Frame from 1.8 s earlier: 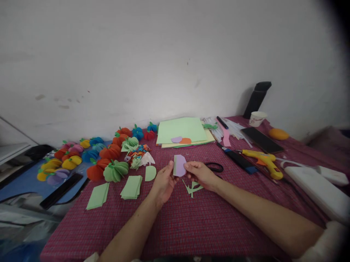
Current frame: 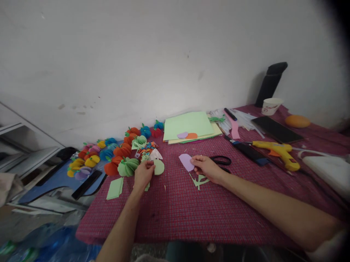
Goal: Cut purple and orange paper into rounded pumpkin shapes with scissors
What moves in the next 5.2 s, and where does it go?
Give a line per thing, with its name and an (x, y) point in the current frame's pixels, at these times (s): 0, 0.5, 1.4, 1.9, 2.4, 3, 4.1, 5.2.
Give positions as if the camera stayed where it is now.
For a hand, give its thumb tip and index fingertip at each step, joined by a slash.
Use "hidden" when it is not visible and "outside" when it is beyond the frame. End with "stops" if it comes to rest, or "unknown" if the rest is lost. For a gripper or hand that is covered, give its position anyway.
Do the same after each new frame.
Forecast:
purple rounded paper template: (186, 162) (186, 163) (183, 175) (182, 192) (193, 165) (193, 166) (185, 174) (193, 169)
folded green paper rectangle: (142, 180) (142, 180) (142, 180) (142, 180) (142, 180) (145, 180) (158, 178) (183, 183)
left hand: (155, 165)/(154, 164) (156, 167)/(154, 166) (179, 169)/(180, 171) (156, 165)/(158, 162) (140, 174)/(142, 168) (146, 180)/(143, 169) (150, 170)/(147, 165) (173, 191)/(179, 181)
right hand: (190, 161)/(192, 164) (190, 162)/(192, 166) (187, 171)/(186, 165) (185, 189)/(186, 192) (196, 164)/(197, 162) (197, 164)/(196, 162) (187, 172)/(190, 179) (196, 168)/(202, 175)

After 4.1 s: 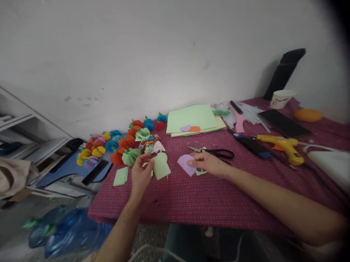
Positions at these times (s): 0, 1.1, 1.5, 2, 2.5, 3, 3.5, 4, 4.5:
purple rounded paper template: (187, 164) (195, 160) (187, 170) (185, 173) stops
folded green paper rectangle: (161, 167) (185, 173) stops
left hand: (154, 160)/(150, 155) (175, 180)/(180, 171) (180, 181)/(181, 172) (178, 180)/(176, 179) (178, 183)/(186, 178) (180, 187)/(189, 180) stops
right hand: (189, 163)/(191, 169) (198, 159)/(203, 166) (189, 168)/(190, 167) (186, 168)/(189, 170) (187, 170)/(190, 171) stops

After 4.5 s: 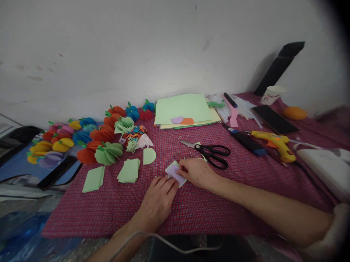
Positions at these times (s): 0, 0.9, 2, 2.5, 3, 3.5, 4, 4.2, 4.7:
left hand: (172, 193)/(181, 185) (177, 180)/(177, 182) (176, 182)/(180, 179) (176, 181)/(180, 179) (175, 181)/(180, 178) (174, 181)/(179, 177) stops
right hand: (178, 171)/(184, 172) (182, 168)/(181, 169) (188, 169)/(184, 171) (189, 169)/(184, 171) (188, 169)/(184, 171) (189, 170)/(185, 172) (192, 178)/(189, 185) stops

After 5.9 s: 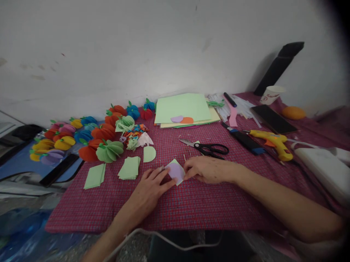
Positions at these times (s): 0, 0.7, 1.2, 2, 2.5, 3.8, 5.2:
red pencil: (271, 155) (271, 155) hidden hidden (247, 121) (176, 149) (174, 152)
left hand: (160, 186)/(177, 181) (171, 189)/(178, 182) (172, 181)/(179, 177) (171, 183)/(177, 177) (171, 184)/(177, 177) (172, 183)/(178, 175) (173, 182)/(178, 175)
right hand: (193, 176)/(184, 182) (193, 176)/(185, 182) (191, 176)/(184, 181) (263, 146)/(262, 144) (243, 125)/(246, 128) (170, 157)/(168, 159) (170, 159)/(168, 162)

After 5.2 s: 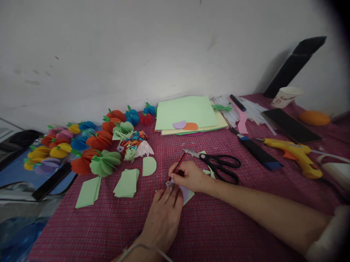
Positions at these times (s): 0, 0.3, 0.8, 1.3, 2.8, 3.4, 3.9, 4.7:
red pencil: (177, 167) (179, 164) (183, 161) (186, 158) (197, 174) (202, 177) (207, 182) (219, 184)
right hand: (173, 175)/(170, 179) (174, 172)/(173, 177) (177, 171)/(176, 174) (178, 167)/(177, 170) (186, 179)/(181, 180) (191, 182)/(185, 182) (194, 186)/(190, 188) (201, 191)/(199, 191)

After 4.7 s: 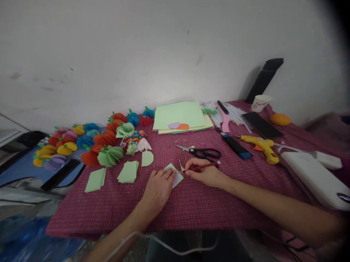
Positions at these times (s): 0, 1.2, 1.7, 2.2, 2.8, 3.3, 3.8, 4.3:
red pencil: (200, 167) (194, 163) (193, 160) (192, 159) (190, 157) (185, 157) (189, 158) (196, 175)
right hand: (187, 172)/(186, 173) (184, 171)/(184, 173) (183, 167)/(183, 168) (181, 166)/(182, 168) (180, 164)/(180, 166) (176, 163)/(176, 165) (180, 164)/(180, 166) (185, 181)/(183, 183)

